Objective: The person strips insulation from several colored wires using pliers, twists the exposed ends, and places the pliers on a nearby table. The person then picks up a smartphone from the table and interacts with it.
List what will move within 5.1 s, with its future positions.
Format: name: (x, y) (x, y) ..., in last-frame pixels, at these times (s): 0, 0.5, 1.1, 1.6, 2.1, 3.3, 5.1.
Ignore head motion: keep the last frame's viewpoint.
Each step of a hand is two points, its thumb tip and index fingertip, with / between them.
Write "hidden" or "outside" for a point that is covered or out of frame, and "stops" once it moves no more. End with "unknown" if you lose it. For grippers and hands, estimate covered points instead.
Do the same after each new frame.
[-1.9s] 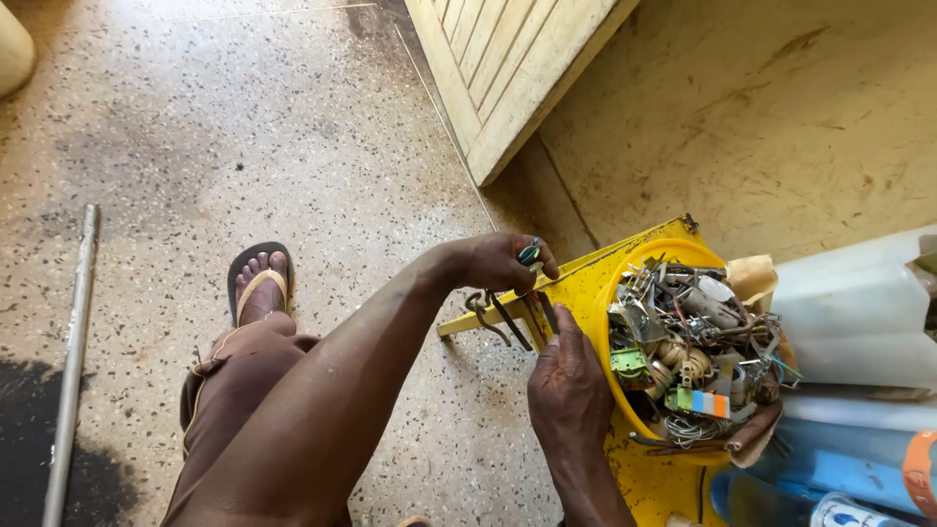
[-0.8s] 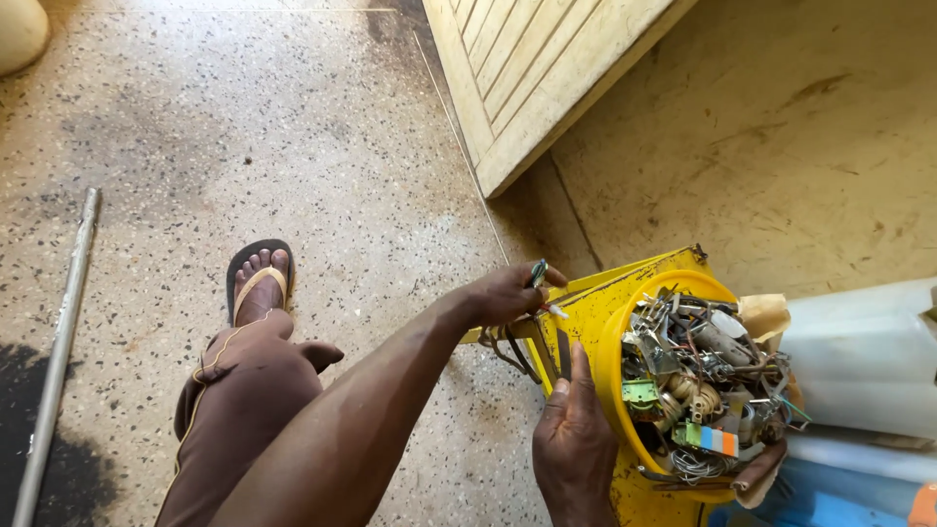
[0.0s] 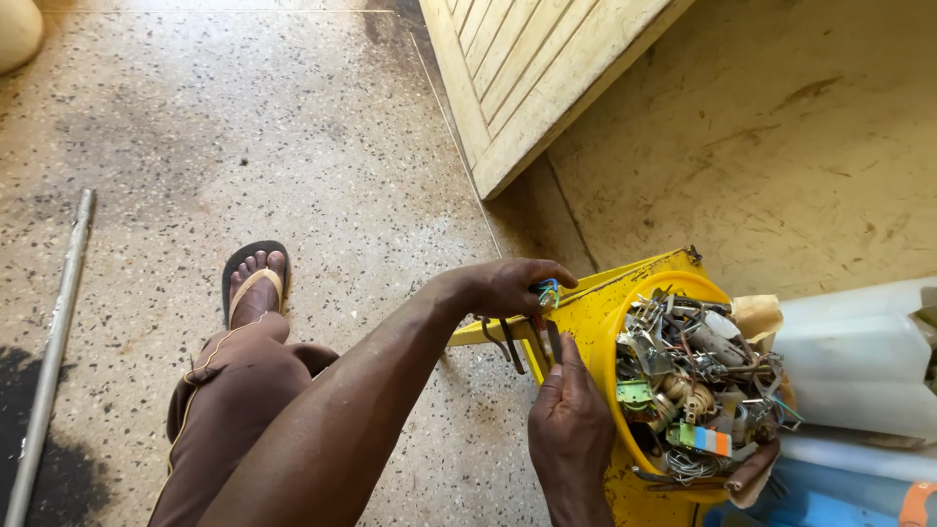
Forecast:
cable bundle with colored wires: (524, 309) (529, 307) (527, 309) (486, 338) (438, 507) outside outside
flat metal blade: (556, 348) (557, 347) (564, 346) (629, 490) outside stops
left hand: (539, 305)/(575, 287) (560, 290)/(570, 280) (557, 295)/(564, 279) (521, 317)/(500, 337) (464, 482)/(463, 502) outside outside
right hand: (555, 371)/(568, 332) (556, 377)/(568, 336) (558, 372)/(576, 334) outside outside outside outside

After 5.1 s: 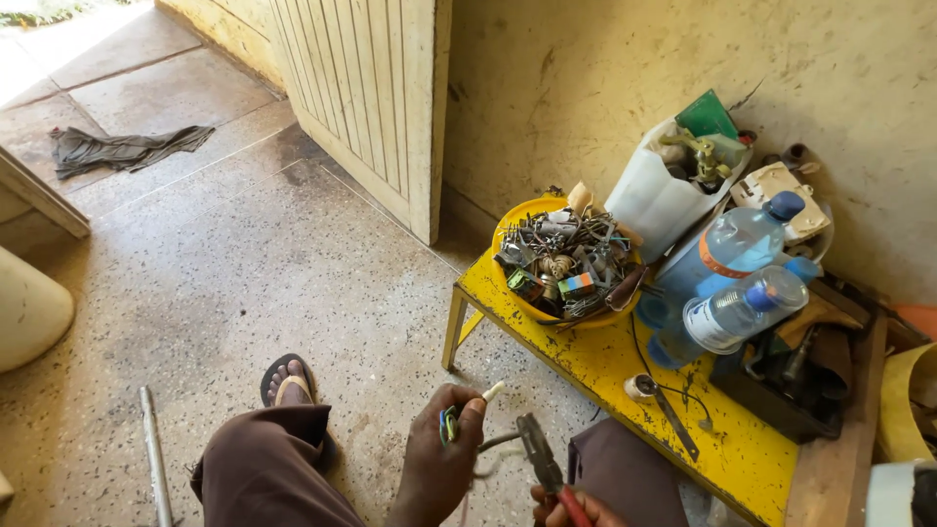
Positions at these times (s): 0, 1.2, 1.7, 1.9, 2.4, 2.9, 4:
cable bundle with colored wires: (466, 436) (485, 454) (476, 460) (475, 459) (478, 458) (490, 461) (474, 461)
red-handled pliers: (550, 476) hidden hidden hidden (545, 463) (545, 440) (532, 428)
left hand: (480, 403)/(483, 415) (502, 417)/(509, 421) (488, 421)/(493, 428) (488, 421)/(491, 430) (492, 415)/(497, 426) (495, 420)/(501, 424) (483, 416)/(485, 421)

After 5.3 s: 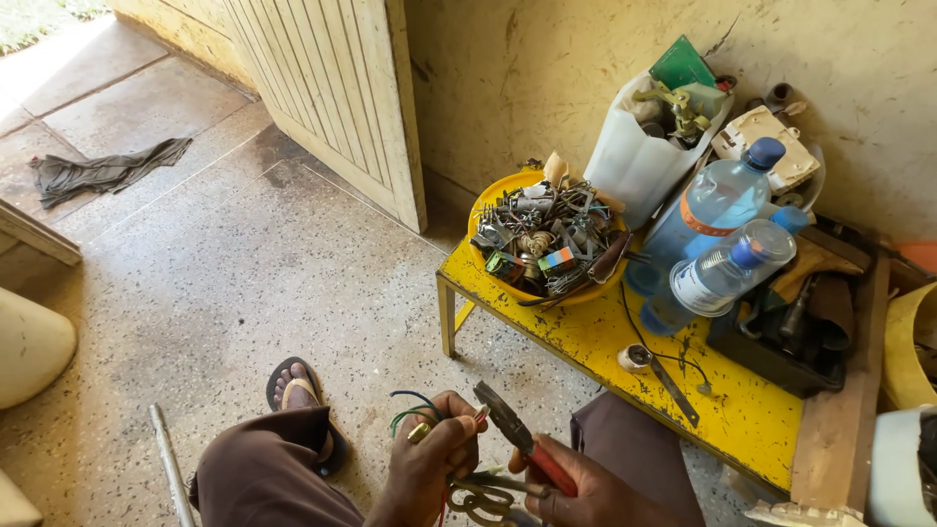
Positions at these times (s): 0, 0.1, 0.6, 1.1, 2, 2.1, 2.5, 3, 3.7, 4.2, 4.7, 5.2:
cable bundle with colored wires: (454, 465) (451, 467) (452, 453) (455, 439) (453, 469) (446, 469) (458, 476) (455, 469) (458, 470) (458, 471) (468, 479) (476, 481)
red-handled pliers: (526, 444) (526, 450) (549, 431) (533, 447) (544, 492) (537, 494) (543, 478) (550, 469) (552, 462) (536, 449) (543, 458) (537, 445)
left hand: (471, 420)/(471, 429) (464, 427)/(466, 436) (460, 394)/(468, 414) (469, 399)/(471, 424) (467, 432)/(469, 451) (468, 436)/(464, 449) (492, 443)/(482, 448) (490, 449)/(477, 461) (485, 446)/(477, 457) (477, 439)/(474, 440) (502, 457)/(492, 458) (508, 451)/(482, 465)
right hand: (528, 486)/(514, 465) (534, 483)/(513, 470) (545, 480)/(532, 445) (537, 491)/(542, 420) (541, 522)/(541, 495) (541, 519)/(538, 502) (550, 501)/(542, 457) (541, 492)/(535, 454) (538, 476)/(541, 466) (526, 463)/(536, 462) (528, 468)/(519, 428) (525, 471)/(510, 441)

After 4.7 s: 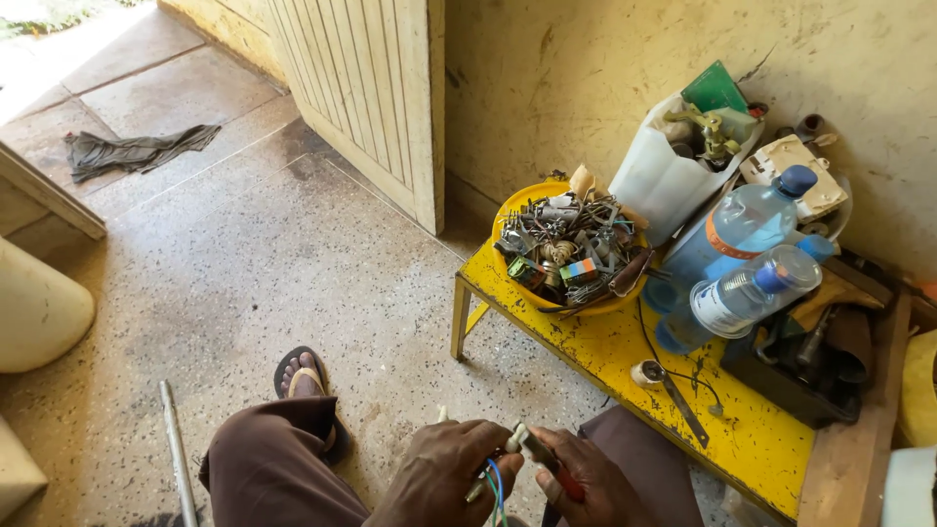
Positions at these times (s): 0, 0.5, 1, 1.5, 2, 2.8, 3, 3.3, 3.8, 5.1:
red-handled pliers: (553, 464) (549, 450) (535, 457) (532, 465) (525, 469) (527, 474) (525, 472) stops
left hand: (519, 457)/(507, 457) (523, 451)/(496, 465) (519, 453)/(492, 461) (505, 470)/(496, 466) (501, 463)/(491, 466) (492, 474)/(489, 467) (500, 464)/(487, 466) (506, 466)/(489, 468) (496, 459)/(483, 468) (482, 461)/(476, 465)
right hand: (538, 472)/(530, 433) (536, 474)/(521, 444) (523, 487)/(501, 446) (520, 492)/(499, 457) (518, 494)/(497, 481) (521, 495)/(503, 471) (523, 503)/(497, 483) (521, 504)/(506, 491) (519, 516)/(512, 498) (514, 510)/(500, 485)

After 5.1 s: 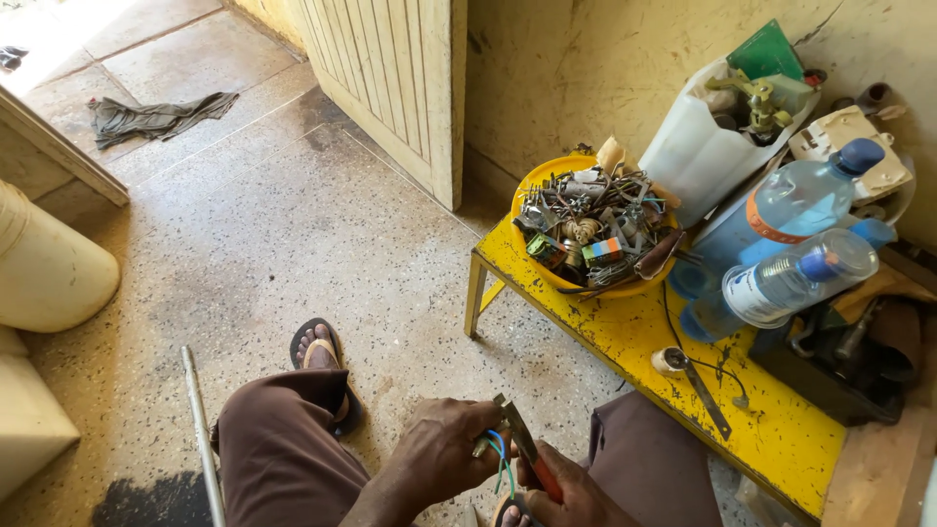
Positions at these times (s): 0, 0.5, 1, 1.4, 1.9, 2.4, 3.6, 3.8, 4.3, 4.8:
cable bundle with colored wires: (488, 446) (484, 442) (486, 442) (484, 448) (485, 448) (484, 450) (458, 449) (456, 447) (474, 440) (484, 430)
red-handled pliers: (530, 451) (526, 447) (527, 447) (528, 451) (528, 451) (527, 452) (526, 436) (529, 432) (535, 406) (536, 398)
left hand: (494, 439)/(487, 442) (494, 431)/(487, 440) (500, 426)/(480, 438) (505, 430)/(485, 443) (499, 431)/(483, 446) (504, 430)/(488, 450) (460, 407)/(489, 396) (462, 405)/(481, 391) (501, 423)/(498, 400) (499, 396)/(491, 424)
right hand: (524, 488)/(510, 462) (521, 489)/(500, 453) (523, 488)/(501, 439) (531, 492)/(505, 445) (532, 488)/(511, 466) (525, 483)/(515, 473) (519, 474)/(506, 466) (523, 469)/(511, 437) (502, 440)/(511, 418) (521, 422)/(523, 410)

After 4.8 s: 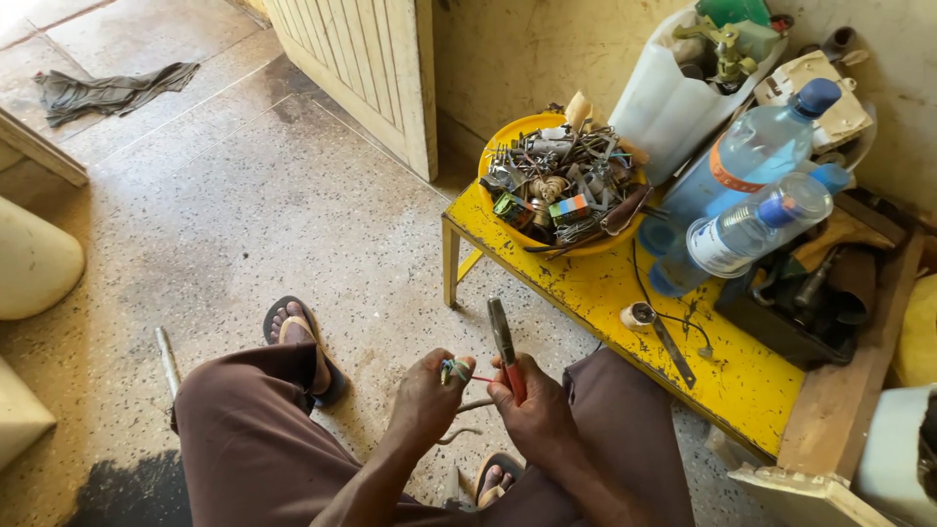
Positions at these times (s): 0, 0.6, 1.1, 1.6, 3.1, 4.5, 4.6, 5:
cable bundle with colored wires: (457, 392) (459, 412) (457, 418) (462, 429) (460, 408) (443, 402) (440, 404) (441, 411)
red-handled pliers: (508, 359) (523, 352) (540, 351) (541, 345) (556, 350) (527, 397) (527, 400) (517, 401)
left hand: (472, 358)/(464, 386) (467, 363)/(470, 390) (462, 359)/(468, 388) (468, 371)/(473, 396) (463, 352)/(477, 366) (460, 354)/(472, 356) (464, 356)/(475, 363) (452, 359)/(476, 370)
right hand: (493, 383)/(496, 371) (501, 377)/(504, 368) (508, 383)/(512, 361) (509, 375)/(514, 356) (538, 371)/(529, 354) (515, 428)/(506, 425) (514, 431)/(504, 429) (511, 427)/(512, 429)

